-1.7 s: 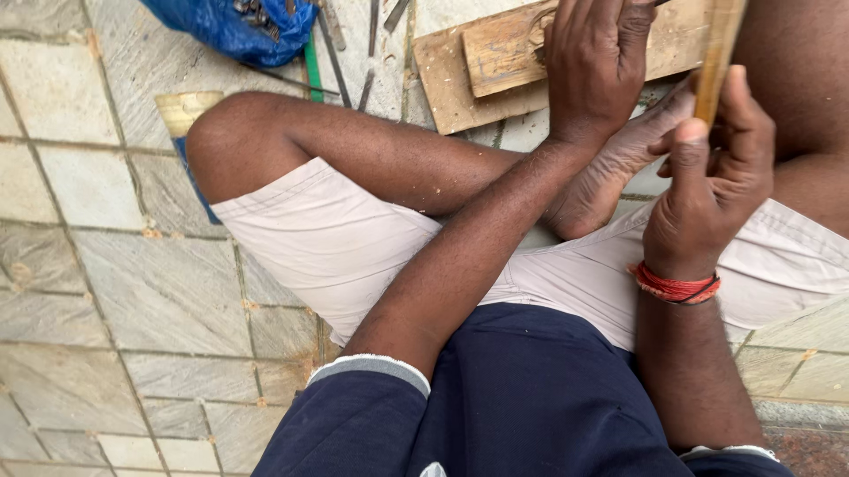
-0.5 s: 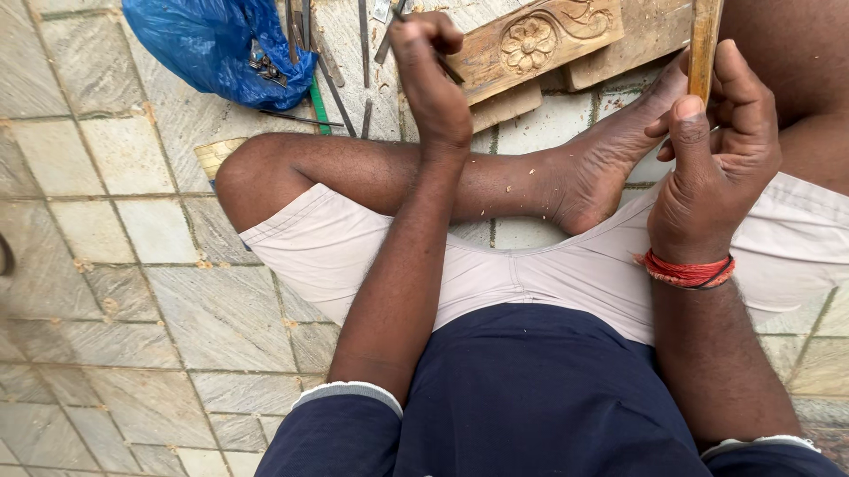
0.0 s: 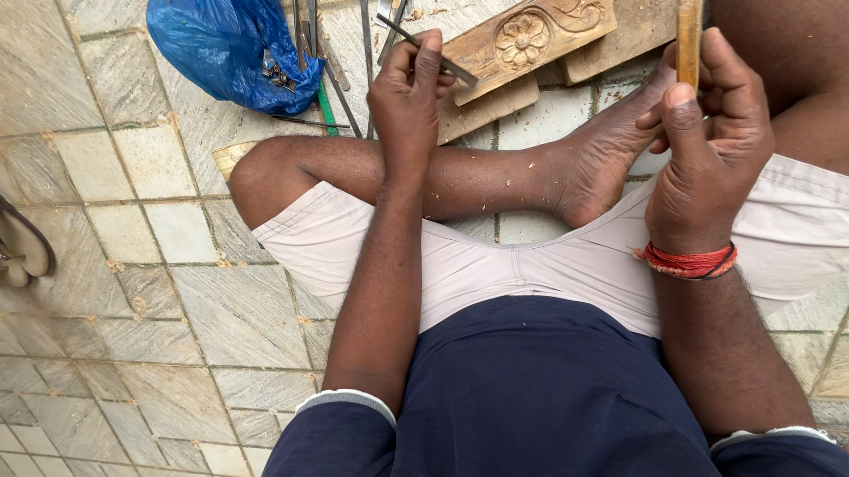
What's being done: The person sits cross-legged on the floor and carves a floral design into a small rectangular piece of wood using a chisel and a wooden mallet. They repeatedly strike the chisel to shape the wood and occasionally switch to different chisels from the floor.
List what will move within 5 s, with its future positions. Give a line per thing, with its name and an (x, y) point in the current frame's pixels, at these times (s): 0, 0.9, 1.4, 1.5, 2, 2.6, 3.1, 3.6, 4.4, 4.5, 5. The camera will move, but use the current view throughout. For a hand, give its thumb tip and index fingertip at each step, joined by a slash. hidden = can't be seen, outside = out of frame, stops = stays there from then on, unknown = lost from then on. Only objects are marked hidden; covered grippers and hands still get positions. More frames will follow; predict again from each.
wooden mallet stick: (688, 45) (679, 54) (685, 58) (683, 57) (682, 62) (686, 63) (688, 73) (702, 78) (651, 69) (678, 67) (641, 70)
thin dark metal chisel: (427, 50) (444, 31) (461, 41) (461, 50) (464, 52) (510, 35) (492, 25) (515, 42) hidden hidden hidden
left hand: (440, 46)/(445, 45) (468, 49)/(462, 24) (481, 53)/(470, 40) (481, 55)/(471, 44) (486, 64)/(479, 49) (478, 47)/(494, 28) (497, 37)/(493, 14) (519, 24)/(509, 20) (527, 32)/(529, 23) (525, 30)/(525, 25) (527, 37)/(530, 33)
right hand: (680, 89)/(703, 49) (677, 91)/(691, 52) (684, 91)/(691, 54) (684, 91)/(691, 54) (681, 95)/(691, 58) (686, 95)/(693, 57) (694, 95)/(691, 62) (716, 95)/(708, 54) (658, 99)/(681, 52) (658, 100)/(680, 55) (642, 119)/(664, 67)

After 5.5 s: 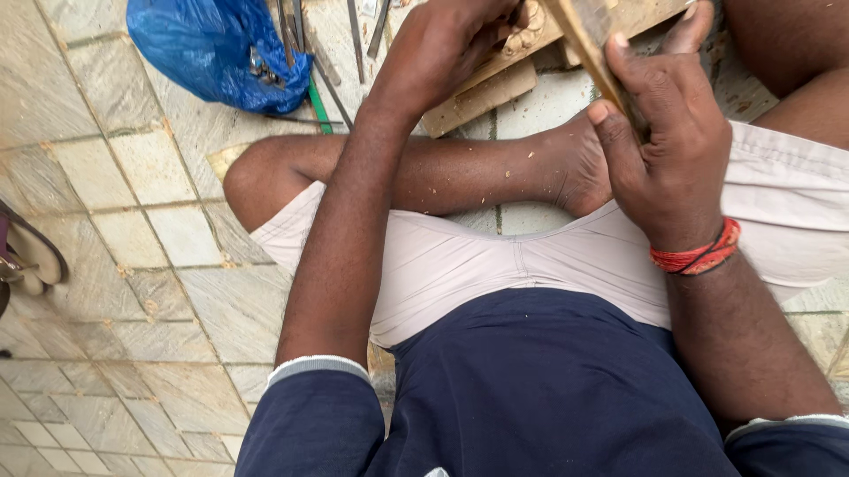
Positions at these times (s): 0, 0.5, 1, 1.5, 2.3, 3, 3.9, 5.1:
wooden mallet stick: (590, 46) (686, 39) (716, 20) outside (736, 12) (720, 16) outside outside
wood block with carved flower: (523, 30) (523, 30) (523, 30) (531, 11) stops
thin dark metal chisel: hidden (469, 78) (476, 42) (483, 9) outside outside outside outside
left hand: (510, 28)/(518, 16) (471, 78)/(476, 71) (509, 100)/(464, 46) (523, 83)/(474, 54) (480, 0)/outside outside (322, 30)/(312, 22) (356, 7)/outside
right hand: (599, 100)/(620, 53) (662, 78)/(703, 18) (702, 66)/(721, 16) (726, 59)/(751, 8) (723, 37)/(732, 6) (712, 41)/(715, 12) (702, 67)/(712, 20) (680, 65)/(700, 22)

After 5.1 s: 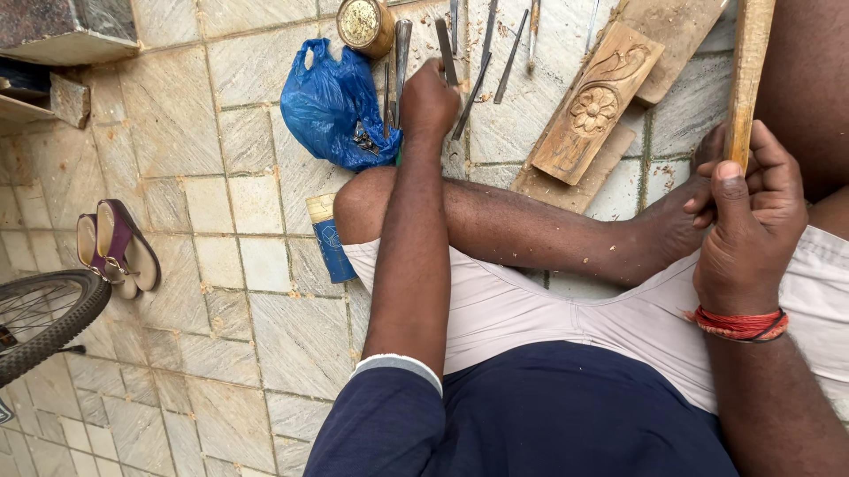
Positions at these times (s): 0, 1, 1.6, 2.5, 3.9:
wooden mallet stick: (748, 73) (751, 87) (707, 124) (695, 112) (704, 115)
wide flat metal chisel: (446, 50) (576, 75) (592, 107) (597, 115) (596, 119)
left hand: (453, 92)/(447, 64) (580, 98)/(575, 84) (585, 112)/(582, 85) (586, 103)/(581, 99) (585, 108)/(581, 103)
right hand: (727, 159)/(742, 131) (726, 167)/(749, 133) (697, 179)/(732, 145) (709, 157)/(703, 128) (717, 145)/(716, 118)

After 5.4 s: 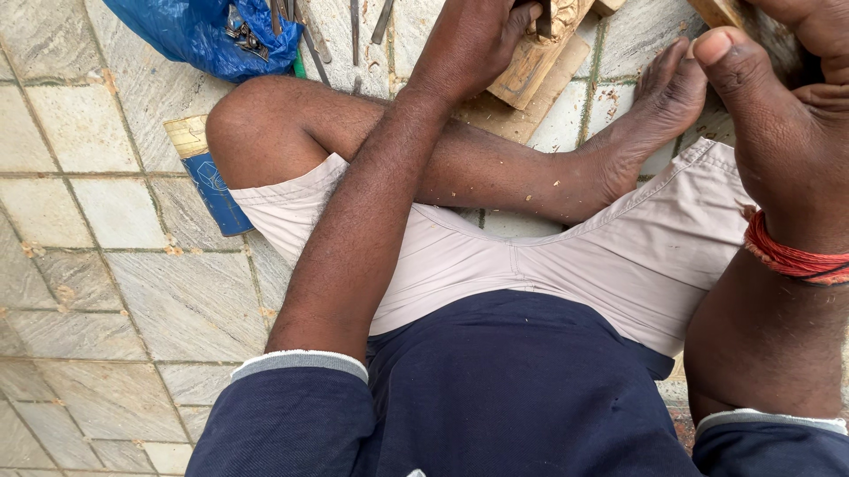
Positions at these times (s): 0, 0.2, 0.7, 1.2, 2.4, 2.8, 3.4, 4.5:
wooden mallet stick: (724, 13) (702, 14) (696, 12) (644, 17) hidden hidden outside outside
wide flat metal chisel: (544, 19) (546, 18) (544, 16) (544, 19) outside stops
dark narrow metal gouge: (382, 21) (382, 21) (382, 21) (382, 21) (382, 21) (382, 21) outside outside
left hand: (536, 13)/outside (536, 16)/outside (535, 17)/outside (536, 18)/outside outside outside/(349, 1) outside outside
right hand: (691, 74)/(706, 32) (678, 68)/(696, 25) (671, 55)/(693, 18) (674, 61)/(690, 27) unknown

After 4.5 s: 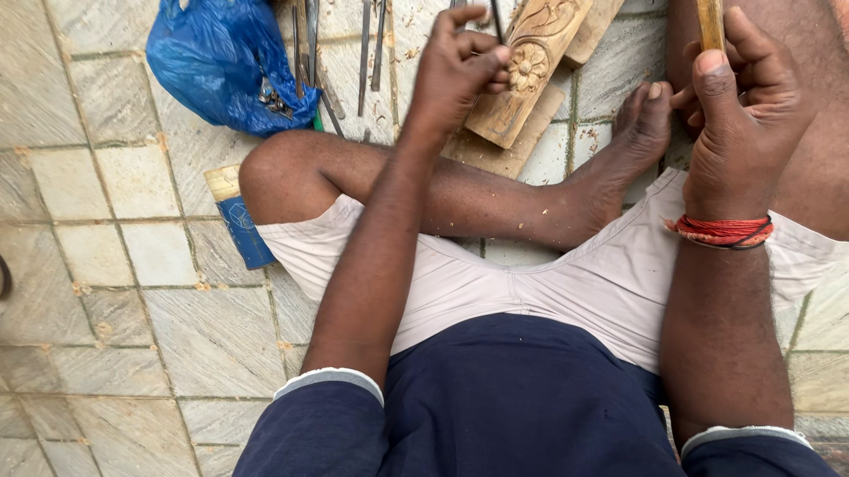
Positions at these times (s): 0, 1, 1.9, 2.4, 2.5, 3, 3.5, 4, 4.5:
wooden mallet stick: (711, 24) (563, 52) (558, 51) (643, 58) (674, 61) (686, 62) (688, 66) (679, 50) (687, 11)
dark narrow metal gouge: (497, 23) (502, 57) (503, 40) (504, 31) (504, 29) (511, 30) (504, 48) (386, 27) (423, 21)
left hand: (501, 50)/(487, 23) (511, 69)/(516, 40) (509, 79)/(521, 57) (513, 83)/(521, 70) (499, 64)/(500, 51) (509, 65)/(502, 45) (496, 54)/(491, 44) (398, 36)/(392, 28) (421, 43)/(417, 38)
right hand: (707, 56)/(727, 24) (597, 103)/(605, 69) (591, 111)/(608, 81) (644, 111)/(670, 71) (672, 99)/(698, 61) (678, 101)/(708, 56) (681, 99)/(710, 57) (682, 97)/(702, 65) (687, 95)/(710, 59)

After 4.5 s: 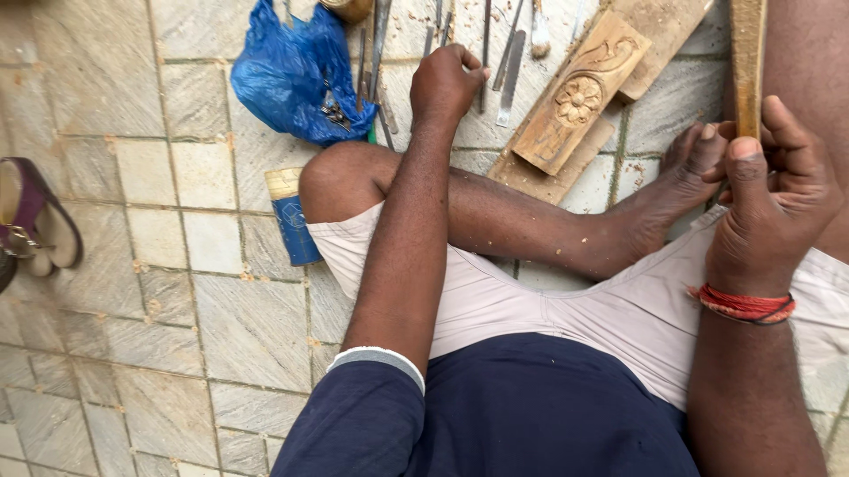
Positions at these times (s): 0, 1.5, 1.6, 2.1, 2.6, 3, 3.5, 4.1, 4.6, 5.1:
wooden mallet stick: (747, 64) (757, 87) (752, 89) (733, 97) (721, 102) (718, 101) (698, 99) (695, 96) (736, 98) (712, 100)
dark narrow metal gouge: (486, 53) (495, 76) stops
slim grey metal chisel: (428, 42) (582, 69) (578, 72) (576, 72) (576, 74) (578, 73) hidden hidden (564, 90) hidden
left hand: (475, 70)/(471, 65) (586, 72)/(590, 52) (581, 72)/(582, 54) (583, 78)/(574, 65) (584, 80)/(582, 67) (584, 78)/(579, 68) (583, 81)/(580, 67) (579, 89)/(575, 69) (566, 86)/(558, 72) (576, 91)/(574, 71)
right hand: (741, 143)/(766, 109) (756, 131)/(765, 102) (753, 133)/(763, 105) (730, 140)/(753, 108) (713, 143)/(742, 111) (710, 138)/(735, 105) (709, 136)/(726, 108) (716, 141)/(729, 104) (731, 136)/(746, 101) (715, 141)/(725, 100)

